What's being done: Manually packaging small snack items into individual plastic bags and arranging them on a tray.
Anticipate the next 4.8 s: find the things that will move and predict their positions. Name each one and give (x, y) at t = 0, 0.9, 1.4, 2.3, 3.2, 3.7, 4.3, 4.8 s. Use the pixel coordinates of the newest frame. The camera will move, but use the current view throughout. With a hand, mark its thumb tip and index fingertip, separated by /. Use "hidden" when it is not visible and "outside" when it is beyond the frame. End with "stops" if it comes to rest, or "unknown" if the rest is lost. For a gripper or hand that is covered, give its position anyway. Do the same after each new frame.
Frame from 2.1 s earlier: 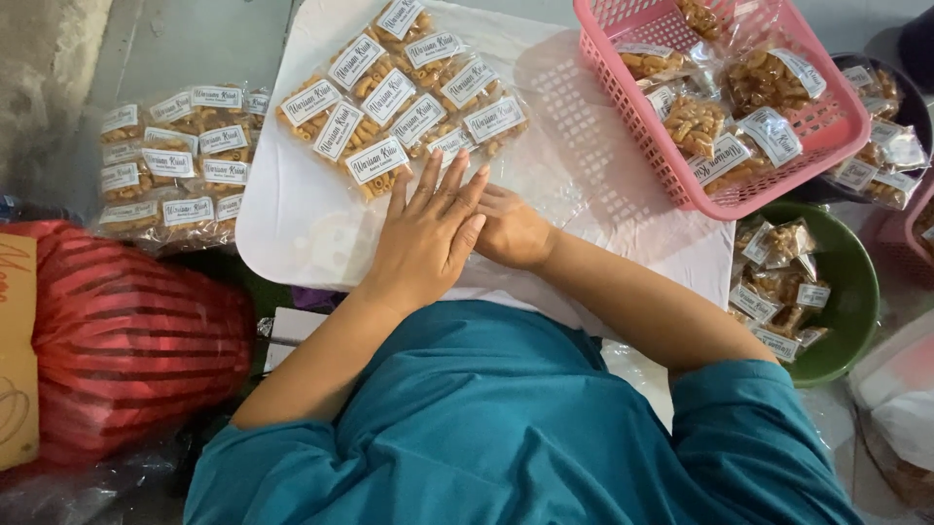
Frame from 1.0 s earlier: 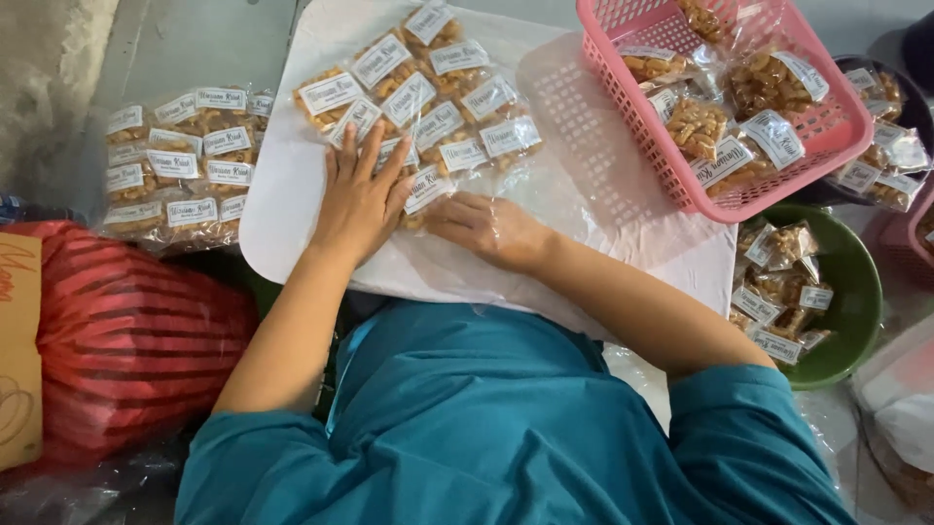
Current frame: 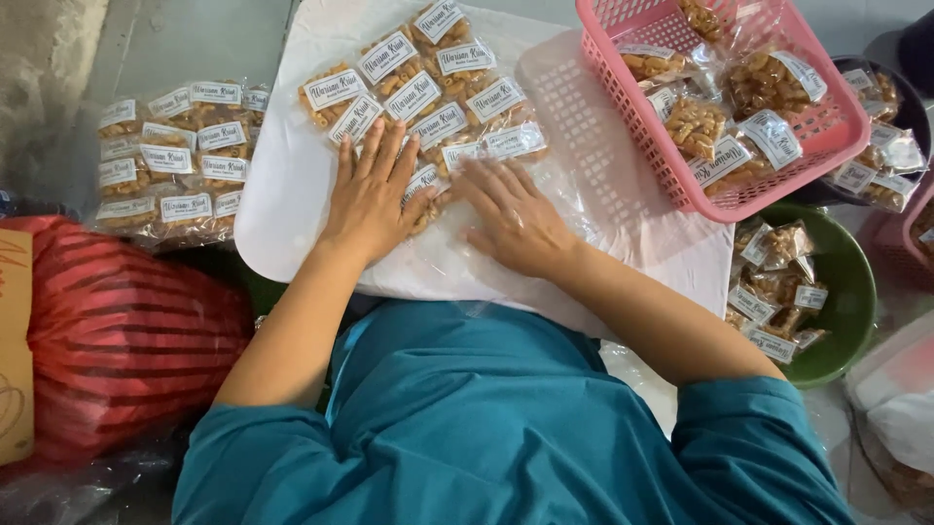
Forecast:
clear bag filled with labeled snack packets: (425, 117) (467, 112) (466, 108) (461, 112) (460, 110) (459, 107) (468, 109) (471, 110)
left hand: (435, 189)/(414, 139) (439, 160)/(445, 116) (511, 203)/(501, 153) (460, 133)/(430, 77) (519, 190)/(528, 144) (516, 208)/(515, 157) (460, 106)/(426, 54) (471, 111)/(441, 58)
right hand: (462, 234)/(457, 180) (509, 296)/(523, 216) (562, 205)/(546, 185) (565, 174)/(561, 149) (528, 184)/(526, 173) (528, 182)/(521, 165) (517, 133)/(510, 95) (486, 132)/(508, 76)

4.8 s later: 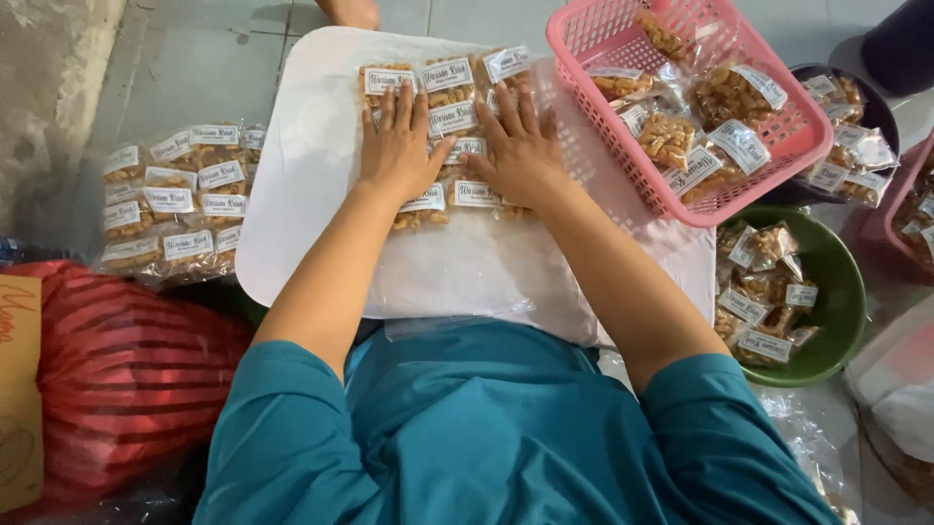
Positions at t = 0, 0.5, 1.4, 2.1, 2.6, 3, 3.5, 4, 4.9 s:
left hand: (451, 138)/(419, 91) (461, 135)/(443, 95) (465, 196)/(451, 143) (407, 241)/(350, 188) (393, 255)/(366, 242) (392, 251)/(362, 242) (392, 256)/(371, 249) (393, 255)/(378, 248) (397, 241)/(386, 237)
right hand: (466, 156)/(484, 103) (473, 145)/(483, 95) (491, 223)/(492, 135) (530, 226)/(558, 152) (552, 231)/(566, 205) (560, 233)/(571, 210) (554, 237)/(566, 214) (558, 237)/(567, 217) (567, 219)/(577, 209)

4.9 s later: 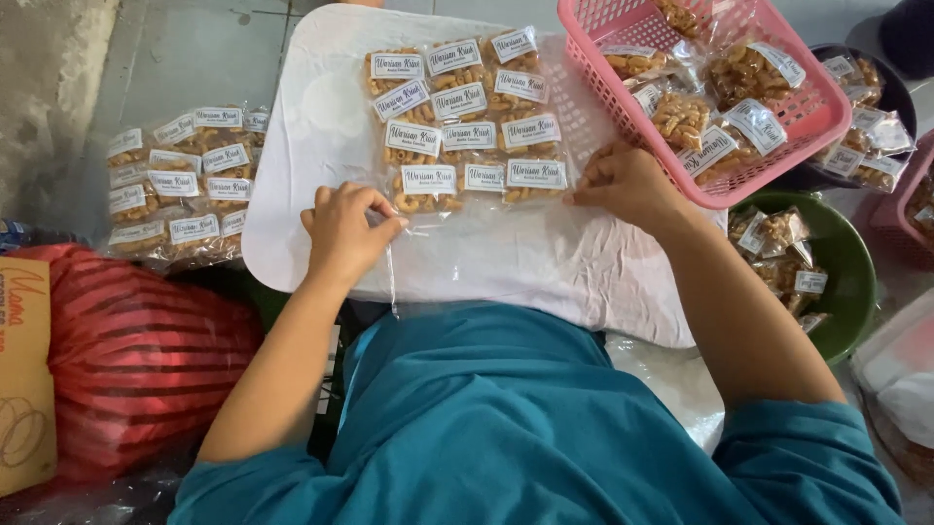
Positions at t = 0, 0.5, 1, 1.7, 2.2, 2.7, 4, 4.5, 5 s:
clear bag filled with labeled snack packets: (464, 122) (464, 119) (464, 121) (461, 119) (460, 117) (453, 131) (182, 135) (162, 191) (171, 187)
left hand: (401, 227)/(389, 222) (396, 210)/(384, 205) (393, 209)/(376, 203) (391, 189)/(368, 175) (394, 167)/(364, 180) (352, 204)/(311, 208) (175, 178)/(176, 163) (168, 243)/(168, 230) (177, 253)/(137, 272)
right hand: (573, 204)/(583, 195) (570, 194)/(583, 187) (571, 206)/(577, 185) (571, 178)/(567, 167) (577, 144)/(573, 166) (516, 212)/(554, 186) (526, 275)/(526, 251) (584, 265)/(587, 241) (774, 253)/(781, 245)

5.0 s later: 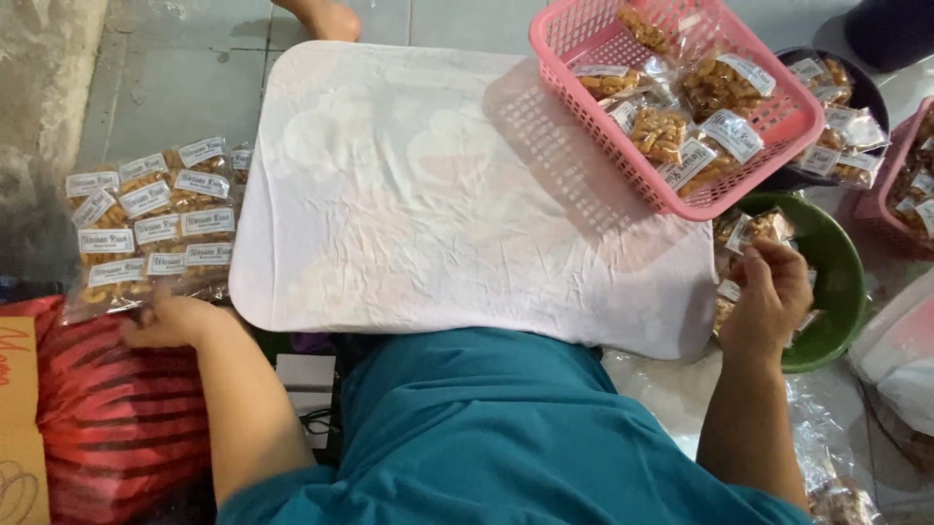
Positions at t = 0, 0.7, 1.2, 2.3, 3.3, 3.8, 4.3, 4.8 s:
handful of small snack packets: hidden hidden hidden (752, 246) (727, 263) (732, 265) (757, 258) outside
left hand: (163, 291)/(123, 312) (231, 208)/(247, 224) (264, 215)/(234, 214) (304, 218)/(260, 199) (310, 224)/(269, 203) (318, 226)/(278, 202) (325, 225)/(282, 200) (327, 223)/(285, 200)
right hand: (753, 254)/(759, 245) (692, 222)/(684, 237) (738, 220)/(781, 191) (704, 272)/(787, 254) (672, 261)/(706, 237) (689, 256)/(709, 242) (755, 277)/(795, 262) outside

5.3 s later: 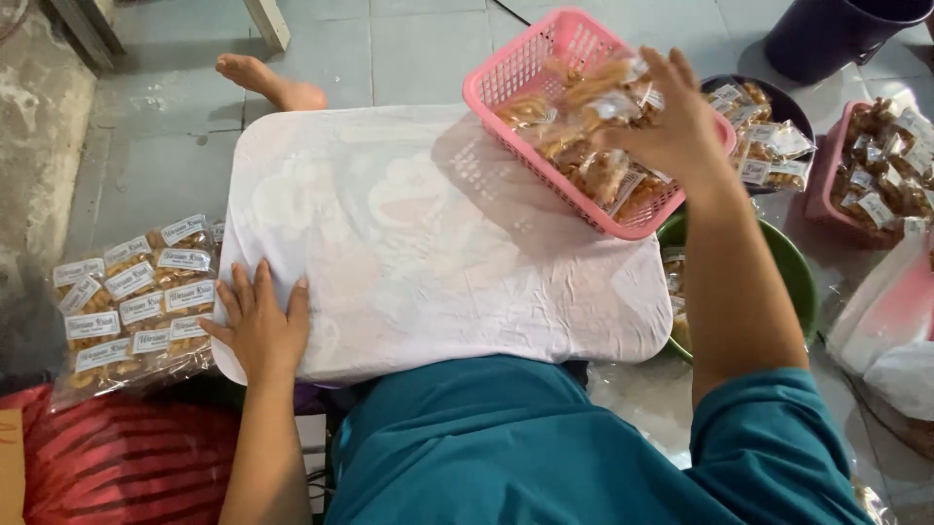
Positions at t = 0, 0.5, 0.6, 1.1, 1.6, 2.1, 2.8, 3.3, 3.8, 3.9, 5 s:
handful of small snack packets: hidden (726, 300) (726, 301) (717, 291) (761, 285) (707, 127) (564, 117) stops
empty clear plastic bag: hidden hidden hidden hidden hidden hidden hidden (664, 412) (662, 408) (664, 405) (457, 261)
left hand: (302, 283)/(262, 264) (299, 281)/(260, 263) (297, 282)/(258, 264) (297, 284)/(258, 265) (299, 284)/(260, 265) (301, 283)/(263, 264) (302, 282)/(263, 263) (298, 283)/(259, 263) (300, 282)/(261, 263) (300, 281)/(262, 262) (397, 322)/(377, 213)
right hand: (599, 145)/(646, 47) (727, 304)/(790, 303) (697, 315)/(743, 292) (678, 301)/(715, 299) (750, 296)/(769, 294) (714, 140)/(748, 124) (630, 130)/(637, 94) (660, 419)/(659, 404) (660, 417)/(674, 384) (664, 413)/(673, 404) (558, 158)/(548, 155)

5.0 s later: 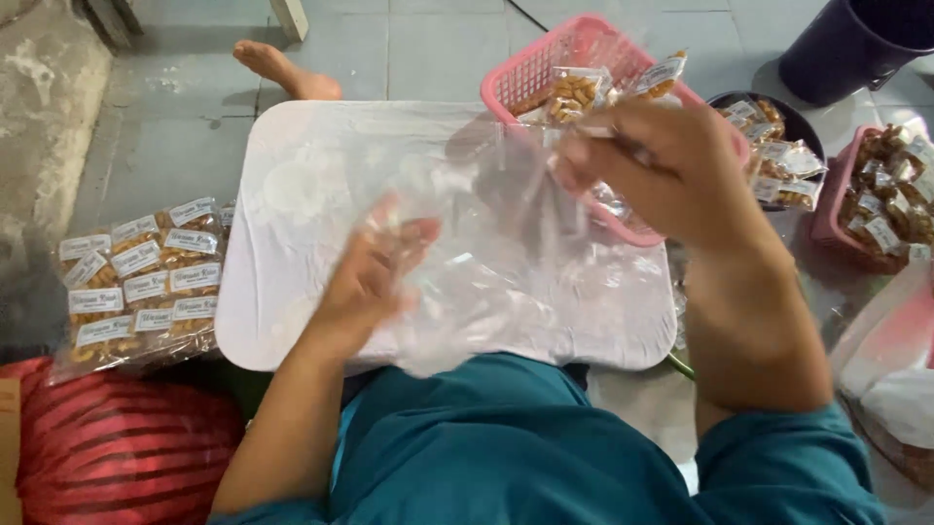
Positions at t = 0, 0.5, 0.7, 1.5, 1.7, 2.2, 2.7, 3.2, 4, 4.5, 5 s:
empty clear plastic bag: (474, 248) (401, 219) (383, 207) (381, 225) (384, 221) (374, 224) (390, 203) (364, 200) (369, 241) (407, 247) (404, 212)
white paper strip: (426, 360) (426, 360) (426, 360) (571, 365) hidden hidden hidden hidden hidden hidden hidden
left hand: (411, 305)/(396, 199) (253, 235)/(270, 243) (244, 233)/(255, 237) (396, 279)/(358, 240) (389, 286)/(345, 248) (375, 299)/(336, 261) (311, 251)/(301, 225) (121, 242)/(189, 164) (226, 232)/(234, 242) (308, 148)/(302, 164) (331, 113)/(304, 90)
right hand: (581, 152)/(570, 149) (540, 190)/(533, 155) (445, 342)/(412, 307) (607, 364)/(604, 365) (659, 395)/(658, 387) (501, 225)/(516, 195) (457, 150)/(443, 131) (454, 283)/(435, 274) (505, 302)/(476, 295) (511, 334)/(486, 327) (476, 293)/(443, 273)

